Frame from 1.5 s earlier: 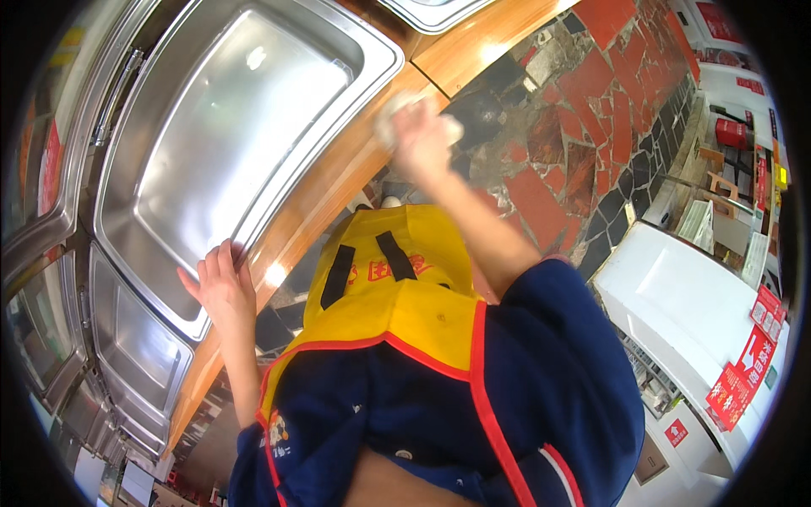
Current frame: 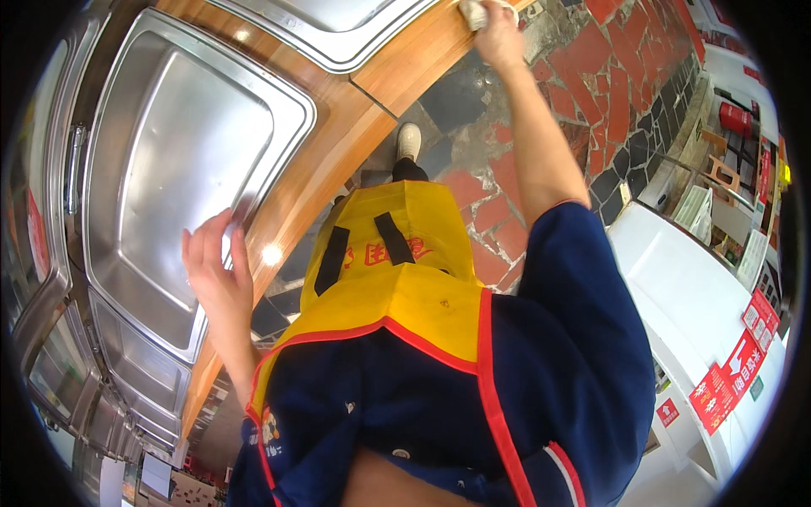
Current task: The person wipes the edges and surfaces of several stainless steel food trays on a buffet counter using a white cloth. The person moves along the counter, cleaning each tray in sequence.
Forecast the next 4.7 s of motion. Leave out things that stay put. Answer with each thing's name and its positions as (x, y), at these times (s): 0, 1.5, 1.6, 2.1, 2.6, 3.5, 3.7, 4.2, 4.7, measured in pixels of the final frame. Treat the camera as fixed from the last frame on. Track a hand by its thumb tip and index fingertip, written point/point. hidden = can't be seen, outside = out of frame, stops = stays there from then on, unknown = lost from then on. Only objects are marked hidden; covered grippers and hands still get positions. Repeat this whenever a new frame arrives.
white cleaning cloth: (479, 13) (359, 140) (359, 141) (376, 117) (262, 57) (313, 94) (331, 111) (320, 99) (319, 94)
left hand: (232, 226)/(226, 209) (242, 234)/(240, 218) (241, 232)/(239, 216) (268, 228)/(247, 207) (285, 195)/(260, 169) (283, 193)/(258, 167) (281, 193)/(257, 167) (278, 199)/(258, 172) (272, 201)/(255, 174)
right hand: (484, 31)/(481, 12) (362, 155)/(349, 142) (362, 154)/(351, 140) (390, 134)/(373, 105) (270, 77)/(238, 54) (330, 105)/(310, 96) (336, 107)/(323, 92) (319, 99)/(317, 82) (313, 94)/(317, 95)

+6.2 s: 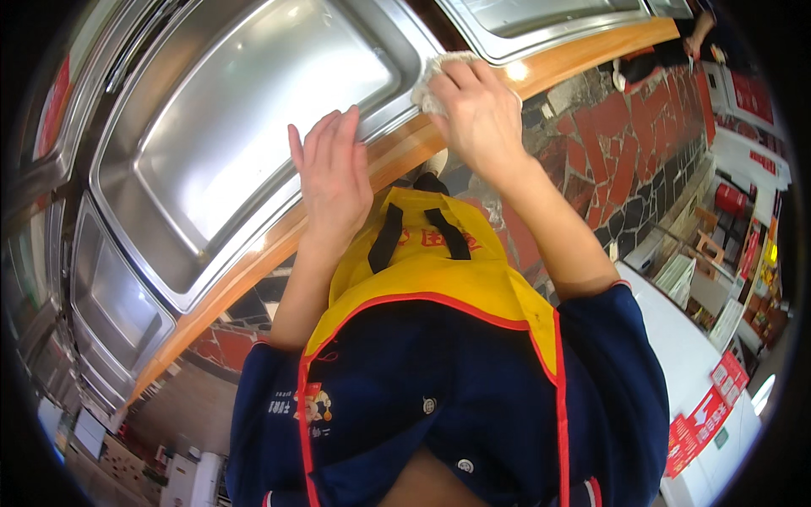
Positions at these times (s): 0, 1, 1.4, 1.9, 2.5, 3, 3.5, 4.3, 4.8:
white cleaning cloth: (444, 81) (315, 176) (286, 201) (221, 268) (210, 277) (203, 284) (325, 169) outside outside
left hand: (354, 146)/(349, 112) (194, 299)/(180, 289) (242, 263)/(222, 255) (207, 313)/(199, 300) (193, 309)/(195, 296) (188, 313)/(189, 295) (183, 309)/(185, 302) (341, 187)/(322, 166) (388, 164)/(367, 142)
right hand: (434, 109)/(430, 88) (310, 222)/(290, 215) (303, 231)/(282, 223) (227, 303)/(213, 296) (210, 323)/(197, 315) (205, 317)/(189, 311) (327, 215)/(303, 204) outside outside

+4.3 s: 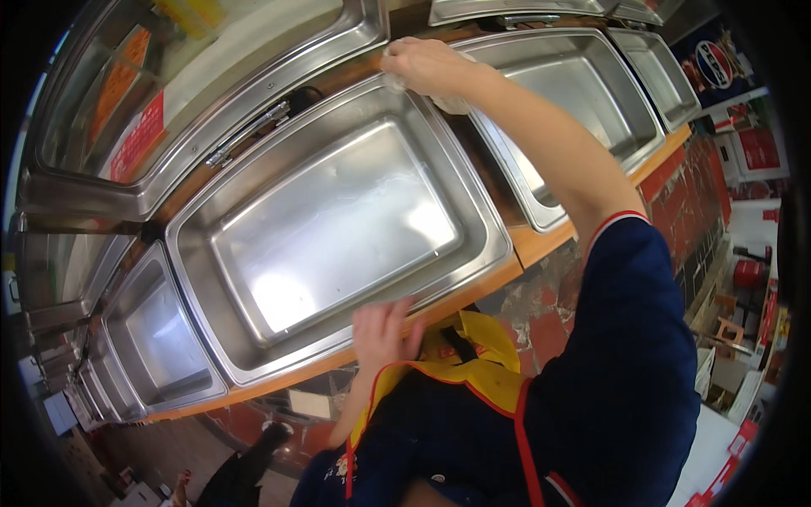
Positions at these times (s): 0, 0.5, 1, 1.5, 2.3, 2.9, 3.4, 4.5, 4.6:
white cleaning cloth: (431, 84) (387, 75) (400, 82) (483, 160) (508, 170) (523, 188) (529, 170) (531, 194) (553, 224)
left hand: (413, 317)/(402, 300) (450, 303)/(438, 284) (453, 304)/(441, 286) (445, 297)/(433, 280) (438, 297)/(427, 283) (440, 296)/(428, 280) (441, 297)/(429, 281) stops
right hand: (409, 77)/(399, 72) (365, 96)/(362, 91) (387, 84)/(381, 80) (472, 151)/(469, 148) (494, 157)/(496, 135) (520, 173)/(511, 160) (504, 137)/(506, 133) (521, 180)/(521, 155) (538, 206)/(535, 183)

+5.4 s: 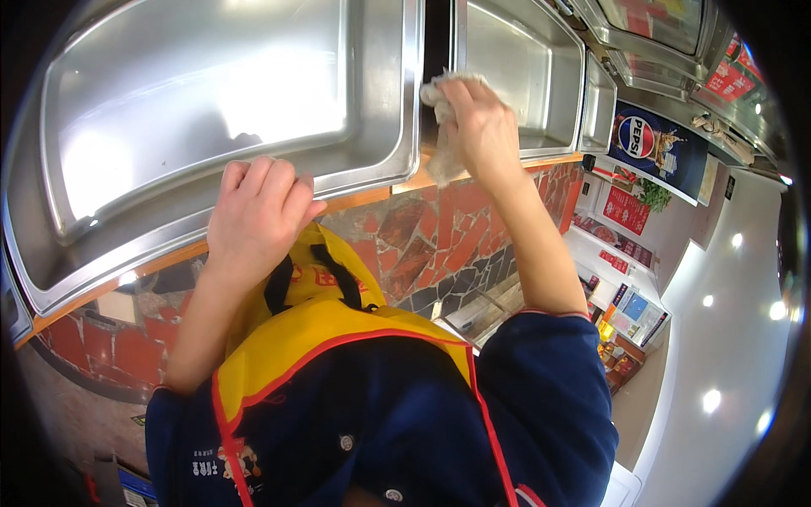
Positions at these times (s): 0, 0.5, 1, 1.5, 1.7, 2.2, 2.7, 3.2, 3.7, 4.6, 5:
white cleaning cloth: (447, 124) (442, 144) (436, 97) (480, 165) (526, 160) (501, 151) (515, 158) (420, 166) (545, 153) (561, 81) (568, 107)
left hand: (314, 206)/(304, 179) (313, 208)/(302, 180) (313, 199)/(309, 175) (265, 190)/(264, 161) (292, 189)/(302, 154) (409, 162)/(428, 146) (392, 160)/(391, 122) (371, 132)/(348, 96) (324, 149)/(312, 105) (523, 152)/(533, 138) (526, 155)/(534, 141)
right hand: (455, 120)/(444, 93) (449, 128)/(442, 109) (437, 71)/(457, 54) (463, 170)/(480, 154) (500, 163)/(513, 152) (481, 164)/(487, 152) (505, 165)/(511, 153) (405, 201)/(402, 183) (536, 162)/(544, 152) (560, 81)/(560, 66) (564, 113)/(565, 105)

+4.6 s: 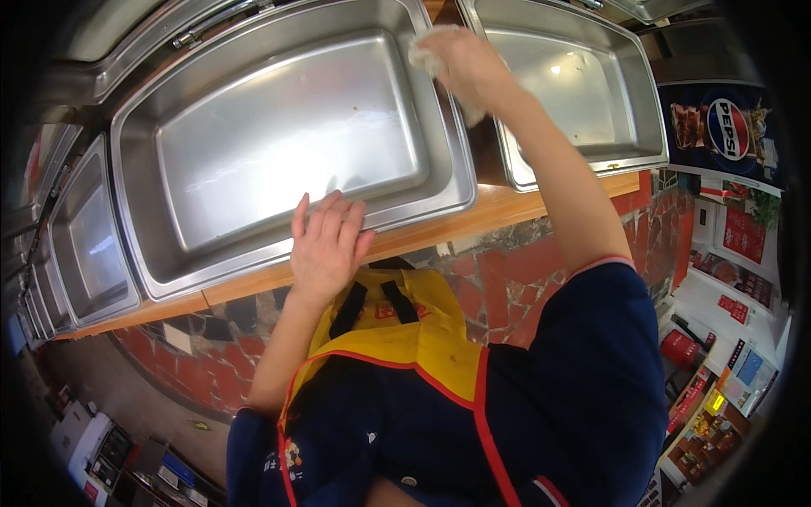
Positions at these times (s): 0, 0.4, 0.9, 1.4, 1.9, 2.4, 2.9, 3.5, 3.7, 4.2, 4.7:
white cleaning cloth: (444, 66) (461, 105) (456, 73) (451, 58) (470, 224) (503, 185) (431, 225) (188, 283) (193, 280) (483, 215) (479, 219)
left hand: (365, 230)/(359, 204) (377, 233)/(366, 209) (389, 234)/(373, 212) (385, 236)/(373, 213) (386, 225)/(376, 204) (388, 223)/(376, 199) (185, 273)/(173, 258) (166, 320)/(153, 304) (141, 326)/(126, 318) (306, 224)/(302, 193) (404, 183)/(413, 156)
right hand: (443, 67)/(420, 45) (461, 120)/(447, 107) (453, 75)/(448, 69) (452, 47)/(437, 37) (478, 216)/(462, 194) (512, 184)/(505, 173) (445, 242)/(421, 211) (180, 321)/(179, 311) (184, 314)/(177, 300) (485, 212)/(478, 194) (479, 198)/(473, 183)

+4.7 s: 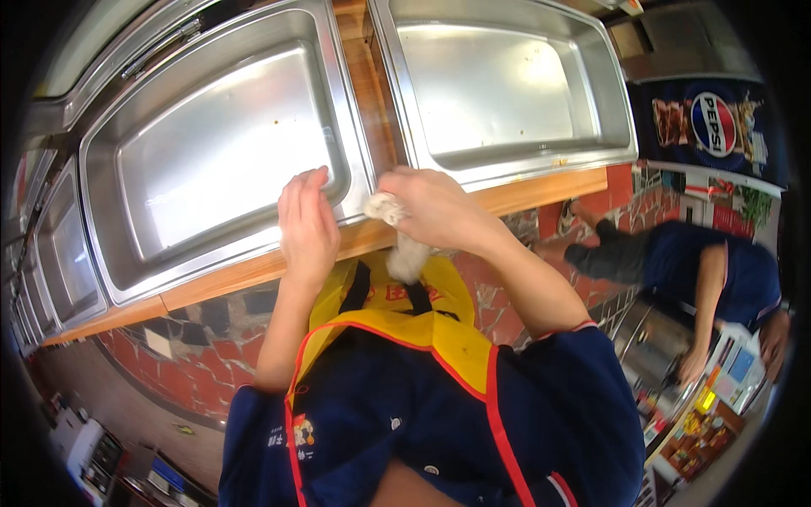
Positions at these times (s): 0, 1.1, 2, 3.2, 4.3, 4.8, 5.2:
white cleaning cloth: (397, 228) (429, 67) (429, 68) (535, 31) (595, 51) (599, 58) outside
left hand: (320, 195)/(323, 169) (352, 198)/(355, 173) (368, 220)/(373, 190) (330, 217)/(332, 185) (297, 237)/(295, 210) (316, 218)/(316, 187) (337, 211)/(330, 179)
right hand: (396, 206)/(389, 191) (429, 54)/(416, 30) (428, 49)/(414, 39) (528, 14)/(528, 16) (599, 40)/(592, 32) (598, 29)/(599, 34) outside

